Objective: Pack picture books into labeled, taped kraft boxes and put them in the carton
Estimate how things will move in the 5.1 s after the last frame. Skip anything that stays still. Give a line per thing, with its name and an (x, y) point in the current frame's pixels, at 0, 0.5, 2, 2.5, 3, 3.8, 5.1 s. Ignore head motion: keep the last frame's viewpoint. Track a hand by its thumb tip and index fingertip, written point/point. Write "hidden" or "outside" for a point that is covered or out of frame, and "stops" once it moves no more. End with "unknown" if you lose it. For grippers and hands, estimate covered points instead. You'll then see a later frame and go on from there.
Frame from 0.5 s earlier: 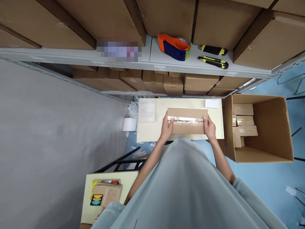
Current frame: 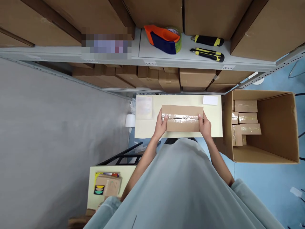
small kraft box: (182, 118) (183, 118) hidden hidden (175, 118) stops
orange and blue tape dispenser: (163, 39) (163, 39) (156, 41) (156, 38) (166, 69) (185, 117) (172, 139)
left hand: (167, 115)/(163, 106) (168, 114)/(163, 106) (149, 52)/(151, 37) (156, 56)/(158, 41) (158, 80)/(165, 75) (166, 113)/(168, 103) (142, 130)/(147, 133)
right hand: (200, 115)/(202, 109) (200, 114)/(201, 108) (163, 54)/(158, 43) (162, 53)/(158, 43) (162, 82)/(165, 81) (183, 128)/(185, 122) (163, 146)/(175, 144)

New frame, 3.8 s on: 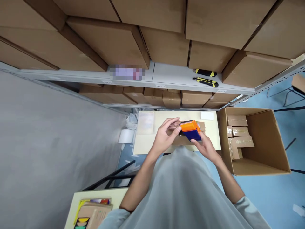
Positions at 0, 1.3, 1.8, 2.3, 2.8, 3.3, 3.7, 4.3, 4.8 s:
small kraft box: (183, 134) (183, 134) (183, 134) (183, 134) (183, 134) (183, 134) (182, 133) (190, 134) (217, 134)
orange and blue tape dispenser: (191, 130) (180, 151) (190, 134) (188, 130) (192, 131) (192, 132) (192, 133) (192, 134) (209, 132)
left hand: (180, 127)/(179, 119) (156, 142)/(158, 145) (151, 133)/(152, 135) (157, 132)/(157, 134) (159, 133)/(160, 135) (169, 131)/(168, 130) (177, 141)/(169, 127) (187, 139)/(176, 123) (194, 145)/(184, 126)
right hand: (191, 139)/(191, 135) (175, 157)/(184, 155) (182, 139)/(195, 140) (182, 134)/(193, 134) (186, 136)/(196, 136) (185, 137)/(195, 137) (187, 138)/(197, 137) (190, 137)/(199, 139) (210, 133)/(217, 135)

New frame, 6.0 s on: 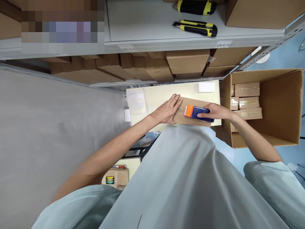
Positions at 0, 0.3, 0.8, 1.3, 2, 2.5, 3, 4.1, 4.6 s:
small kraft box: (192, 113) (190, 113) (188, 111) (186, 110) (182, 111) stops
orange and blue tape dispenser: (198, 113) (197, 114) (224, 115) (227, 111) (217, 108) (218, 110) (211, 111) (131, 17) (138, 19)
left hand: (177, 124)/(183, 98) (174, 124)/(178, 100) (173, 125)/(179, 101) (173, 123)/(176, 101) (170, 124)/(173, 106) (170, 124)/(174, 107) (170, 125)/(175, 107) (146, 60)/(143, 36) (159, 96)/(153, 81)
right hand: (197, 117)/(207, 118) (198, 119)/(207, 117) (225, 119)/(231, 121) (227, 114)/(232, 116) (217, 112)/(220, 112) (218, 114)/(223, 114) (209, 114)/(213, 114) (141, 26)/(140, 20) (151, 38)/(149, 13)

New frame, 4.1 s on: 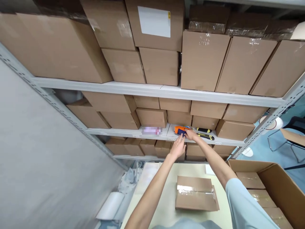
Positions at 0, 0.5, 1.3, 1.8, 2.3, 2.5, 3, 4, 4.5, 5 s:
small kraft box: (195, 193) (195, 193) (197, 190) (199, 190) (200, 180) (196, 172) (189, 184) (189, 178) (185, 179) (186, 183)
left hand: (184, 146)/(185, 137) (186, 168)/(183, 157) (194, 189)/(182, 184) (188, 185)/(181, 182) (182, 175)/(183, 173) unknown
right hand: (185, 134)/(185, 132) (188, 138)/(189, 131) (206, 187)/(213, 181) (213, 185)/(215, 181) (217, 179)/(214, 178) (221, 179)/(218, 180) (209, 192)/(211, 194) (207, 185)/(209, 184) (205, 185)/(209, 183) (210, 185)/(211, 185)

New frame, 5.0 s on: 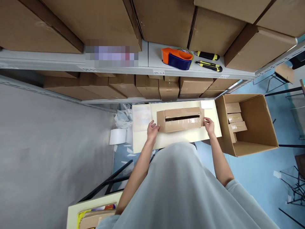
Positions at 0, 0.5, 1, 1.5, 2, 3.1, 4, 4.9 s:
picture books in translucent wrap: (142, 117) (142, 117) (142, 117) (142, 117) (142, 117) (117, 114) (185, 120) (172, 122)
left hand: (159, 124)/(156, 120) (163, 122)/(164, 122) (171, 136)/(167, 130) (172, 135)/(163, 122) (133, 121)/(131, 119) (111, 117)/(113, 117) (175, 121)/(176, 120) (173, 124)/(171, 127)
right hand: (204, 119)/(204, 118) (201, 116)/(201, 114) (196, 103)/(196, 107) (195, 101)/(197, 101) (141, 113)/(142, 104) (121, 117)/(132, 108) (201, 119)/(198, 122) (172, 132)/(169, 133)

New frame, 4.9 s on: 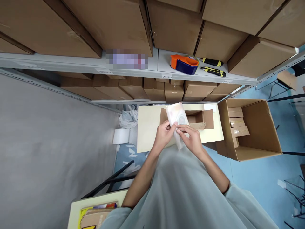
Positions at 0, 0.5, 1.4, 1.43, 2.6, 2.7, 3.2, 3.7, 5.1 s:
picture books in translucent wrap: (178, 122) (184, 123) (191, 108) (190, 110) (182, 123) (182, 122) (184, 123) (184, 123) hidden
left hand: (179, 123)/(177, 127) (178, 121)/(178, 120) (177, 133)/(179, 133) (177, 134)/(179, 134) (176, 137)/(178, 139) (176, 137)/(178, 139) (176, 139)/(178, 141) (171, 135)/(163, 129) (175, 120)/(173, 117)
right hand: (178, 131)/(175, 132) (194, 122)/(192, 116) (202, 110)/(199, 108) (201, 111)/(198, 109) (188, 123)/(185, 118) (190, 123)/(187, 118) (200, 113)/(197, 106) (202, 107)/(198, 104) (203, 112)/(205, 120)

